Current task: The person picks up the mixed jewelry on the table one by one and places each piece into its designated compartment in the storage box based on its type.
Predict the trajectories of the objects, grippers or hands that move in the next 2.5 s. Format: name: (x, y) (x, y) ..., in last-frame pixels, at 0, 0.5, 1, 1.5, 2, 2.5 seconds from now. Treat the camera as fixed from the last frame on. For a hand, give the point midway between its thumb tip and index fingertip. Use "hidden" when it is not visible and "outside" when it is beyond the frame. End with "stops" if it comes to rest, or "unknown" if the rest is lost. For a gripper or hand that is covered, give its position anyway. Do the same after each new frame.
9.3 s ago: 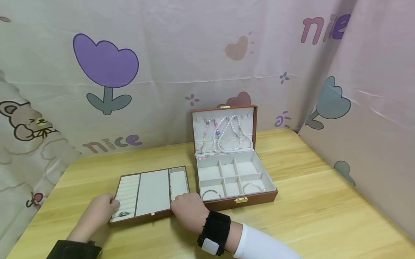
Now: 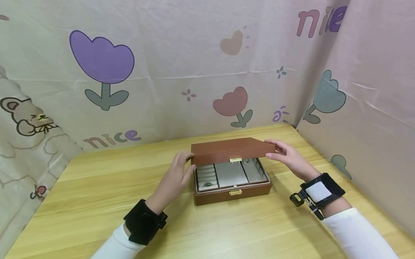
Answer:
left hand: (189, 161) (192, 181) (193, 189) (224, 184) (229, 183) (230, 184)
right hand: (263, 148) (262, 166) (261, 172) (236, 182) stops

